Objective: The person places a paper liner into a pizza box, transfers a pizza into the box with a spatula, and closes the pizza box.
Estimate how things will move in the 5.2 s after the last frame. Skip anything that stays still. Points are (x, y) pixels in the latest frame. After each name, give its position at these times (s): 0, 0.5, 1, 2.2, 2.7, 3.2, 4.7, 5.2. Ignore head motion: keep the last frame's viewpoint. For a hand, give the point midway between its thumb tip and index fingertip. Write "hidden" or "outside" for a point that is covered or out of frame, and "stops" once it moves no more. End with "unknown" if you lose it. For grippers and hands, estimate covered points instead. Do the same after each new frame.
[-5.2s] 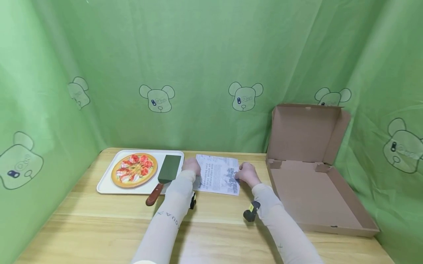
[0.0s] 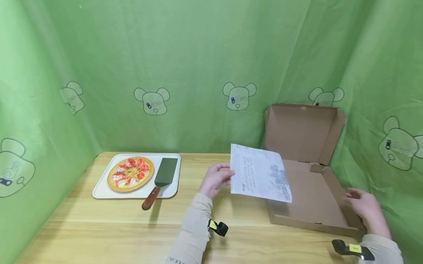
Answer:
printed paper liner: (260, 173) (269, 175) (280, 180) (300, 190) (303, 191) (304, 190) (304, 194) (304, 194)
left hand: (244, 169) (254, 170) (267, 171) (287, 180) stops

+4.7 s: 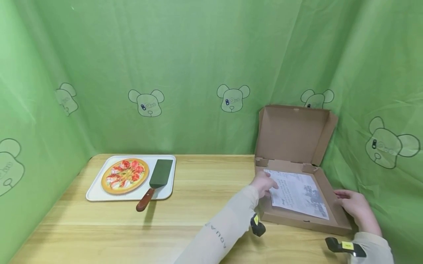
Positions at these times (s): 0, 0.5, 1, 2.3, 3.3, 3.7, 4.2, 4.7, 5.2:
left hand: (284, 182) (282, 180) (276, 177) (251, 171) (207, 173) (187, 174) (166, 171) (146, 168) (120, 167)
right hand: (344, 194) (342, 192) (342, 191) (341, 178) (316, 172) (297, 169) (271, 163) (243, 163) (219, 166)

